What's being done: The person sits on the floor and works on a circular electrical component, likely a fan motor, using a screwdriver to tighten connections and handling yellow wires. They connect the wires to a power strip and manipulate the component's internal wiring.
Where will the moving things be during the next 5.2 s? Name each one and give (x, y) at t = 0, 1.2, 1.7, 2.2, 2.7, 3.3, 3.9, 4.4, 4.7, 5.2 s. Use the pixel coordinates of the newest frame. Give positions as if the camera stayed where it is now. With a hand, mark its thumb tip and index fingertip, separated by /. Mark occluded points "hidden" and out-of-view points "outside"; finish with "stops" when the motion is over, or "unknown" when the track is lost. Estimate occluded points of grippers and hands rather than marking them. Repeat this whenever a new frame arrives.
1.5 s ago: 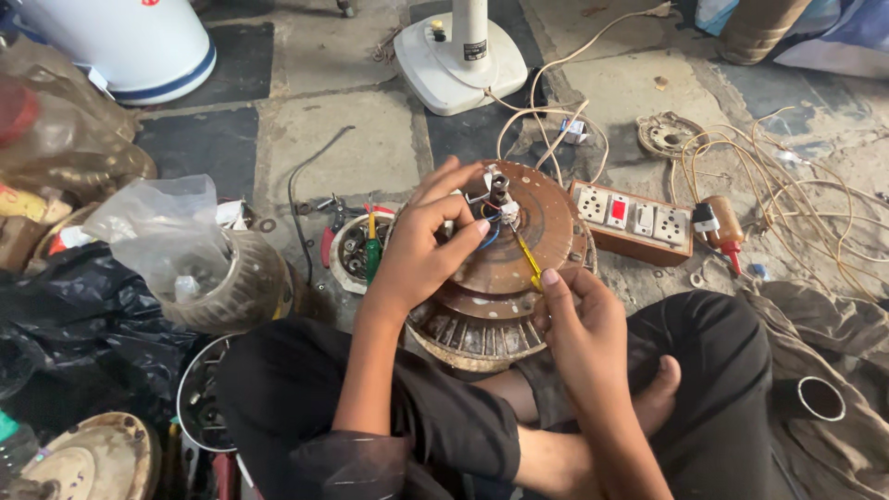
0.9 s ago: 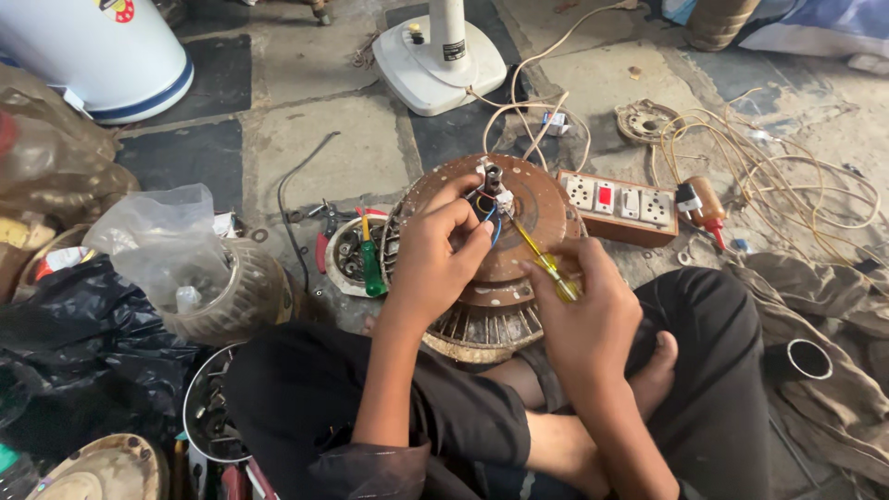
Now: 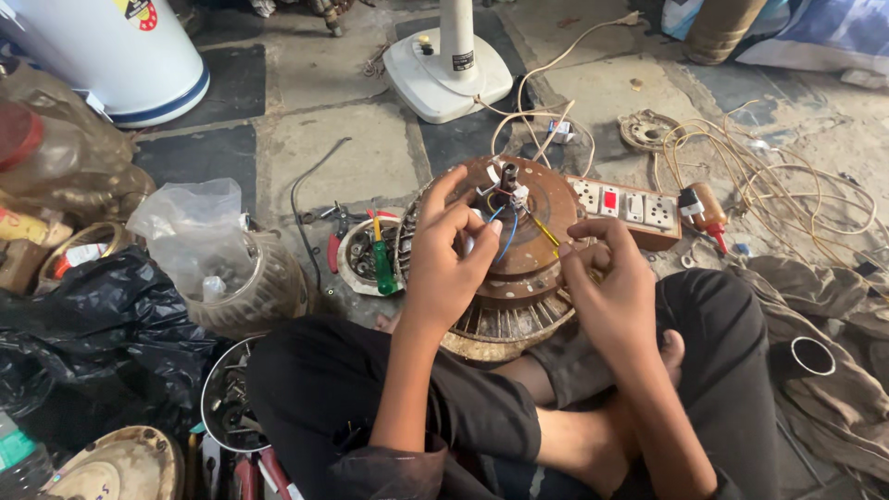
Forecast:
yellow screwdriver: (554, 242) (549, 244) (557, 241) (559, 249) (565, 246) (576, 247) (581, 237) (567, 242) stops
silver cylindrical capacitor with blue leads: hidden (472, 222) (476, 223) (475, 227) (480, 236) (490, 242) (486, 230) stops
left hand: (497, 228)/(479, 239) (503, 251)/(479, 254) (503, 254)/(478, 259) (501, 256)/(475, 262) (504, 266)/(479, 271) (532, 274)/(519, 271) (525, 254)/(511, 247) (513, 245)/(507, 231) stops
right hand: (565, 250)/(576, 235) (560, 251)/(554, 264) (567, 237)/(572, 248) (551, 253)/(572, 239) (554, 253)/(578, 236) (554, 268)/(544, 274) (549, 248)/(549, 245) (549, 251)/(553, 241) stops

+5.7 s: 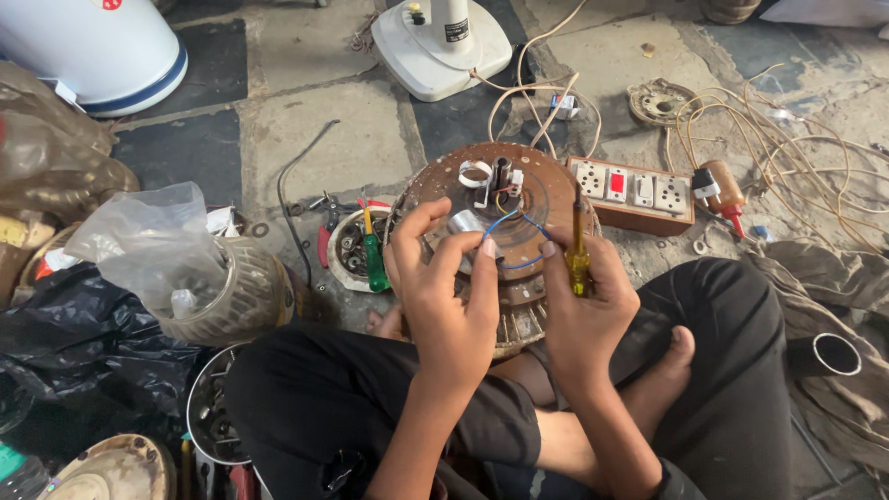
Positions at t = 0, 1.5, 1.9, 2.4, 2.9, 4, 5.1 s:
yellow screwdriver: (578, 243) (567, 251) (567, 248) (655, 213) (586, 267) stops
silver cylindrical capacitor with blue leads: (468, 229) (445, 245) (444, 231) (448, 239) (456, 227) stops
yellow twin wire with black plug: (771, 169) (771, 169) (771, 169) (771, 169) (771, 169) (771, 169) (800, 224)
left hand: (489, 249)/(480, 241) (470, 240)/(455, 238) (457, 232)/(451, 237) (436, 228)/(436, 228) (428, 226)/(436, 224) (646, 322)/(663, 340) (722, 312)/(711, 298)
right hand: (549, 246)/(555, 234) (537, 265)/(536, 263) (546, 264)/(538, 263) (631, 232)/(617, 242) (627, 258)/(649, 230) (685, 195)/(706, 181) (865, 201)/(845, 200)

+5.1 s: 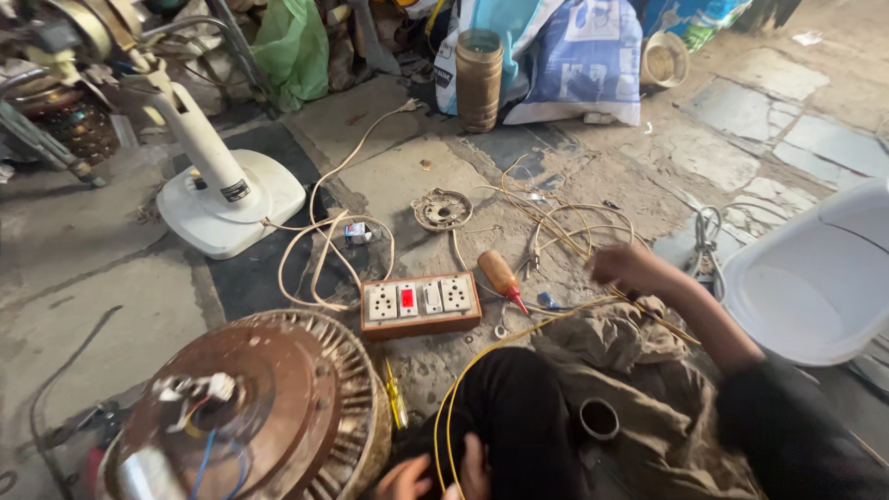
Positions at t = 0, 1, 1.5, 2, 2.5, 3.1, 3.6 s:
yellow twin wire with black plug: (514, 337) (545, 192) (520, 414) outside outside outside outside
left hand: (488, 439)/(484, 419) (499, 169)/(507, 173) (392, 331)/(406, 316) outside/(290, 469) outside outside/(177, 481) outside
right hand: (591, 270)/(582, 269) (606, 217)/(603, 216) (533, 307)/(531, 297) (407, 455)/(401, 433) outside outside (473, 285)/(470, 270)

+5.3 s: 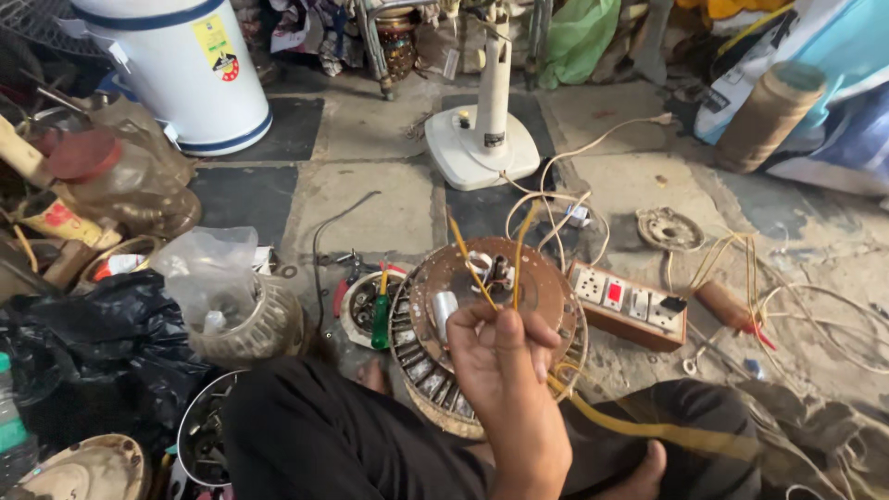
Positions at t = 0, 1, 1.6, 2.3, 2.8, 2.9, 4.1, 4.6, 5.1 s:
yellow twin wire with black plug: (597, 414) (574, 477) (576, 452) (574, 442) (577, 443) (576, 442) (590, 433) (590, 438) (649, 457)
left hand: (505, 313)/(500, 310) (514, 411)/(509, 409) (476, 359)/(467, 377) (480, 349)/(472, 363) (477, 353)/(469, 363) (485, 356)/(477, 368) (519, 363)/(509, 376) (502, 364)/(493, 377) (478, 368)/(489, 355)

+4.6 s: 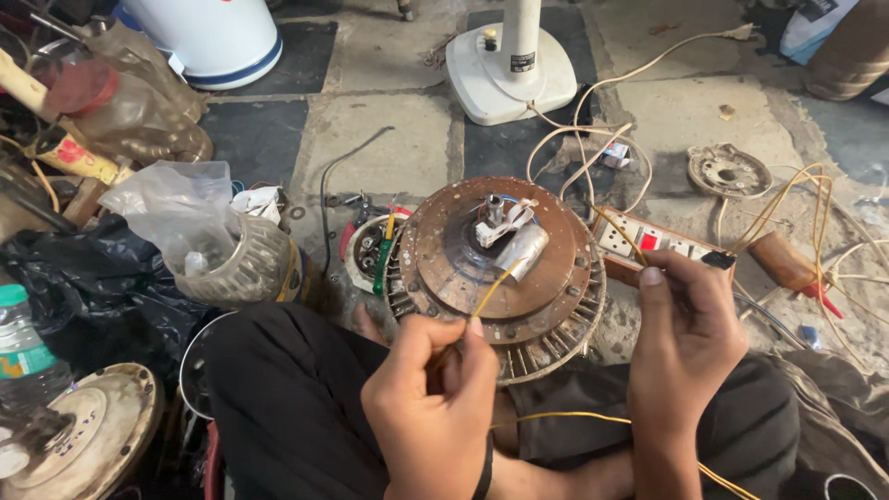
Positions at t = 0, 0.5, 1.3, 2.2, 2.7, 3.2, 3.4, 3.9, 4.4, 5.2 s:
silver cylindrical capacitor with blue leads: (521, 251) (521, 251) (521, 251) (521, 251) (521, 251) (521, 251) (521, 251) (556, 220) (550, 226) (537, 226)
yellow twin wire with black plug: (569, 415) (637, 444) (596, 415) (518, 389) (529, 399) (505, 394) (479, 385) (466, 380) (471, 383) (472, 391)
left hand: (474, 327)/(460, 340) (455, 328)/(471, 315) (421, 335)/(438, 327) (392, 292)/(406, 285) (383, 287)/(395, 279) (378, 285)/(387, 279) (374, 290)/(387, 281) (358, 294)/(373, 285) (355, 293)/(370, 284) (345, 296)/(360, 287)
right hand: (652, 272)/(652, 262) (498, 344)/(506, 326) (736, 267)/(760, 251) (750, 266)/(766, 251) (726, 266)/(745, 254) (709, 277)/(738, 265) (533, 302)/(599, 263) (562, 246)/(581, 211) (561, 256)/(578, 220) (560, 251)/(563, 213)

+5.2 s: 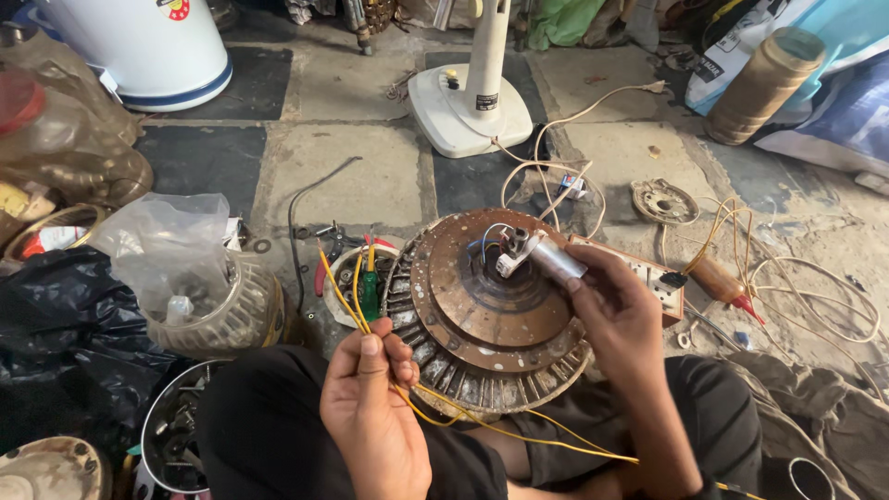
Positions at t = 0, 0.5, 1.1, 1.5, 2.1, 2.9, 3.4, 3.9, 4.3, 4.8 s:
silver cylindrical capacitor with blue leads: (557, 261) (539, 248) stops
yellow twin wire with black plug: (514, 429) (516, 428) (508, 428) (516, 437) (613, 482) (523, 454) (524, 450) (523, 448) stops
left hand: (370, 339)/(383, 329) (368, 342)/(379, 331) (372, 341)/(386, 332) (380, 344)/(396, 332) (467, 396)/(483, 384) (442, 348)/(438, 380) (443, 344)/(440, 379) (443, 343)/(441, 376) stops
right hand: (572, 284)/(573, 248) (548, 260)/(528, 227) (558, 253)/(535, 228) (564, 250)/(543, 212) (496, 417)/(495, 404) (534, 366)/(545, 356) stops

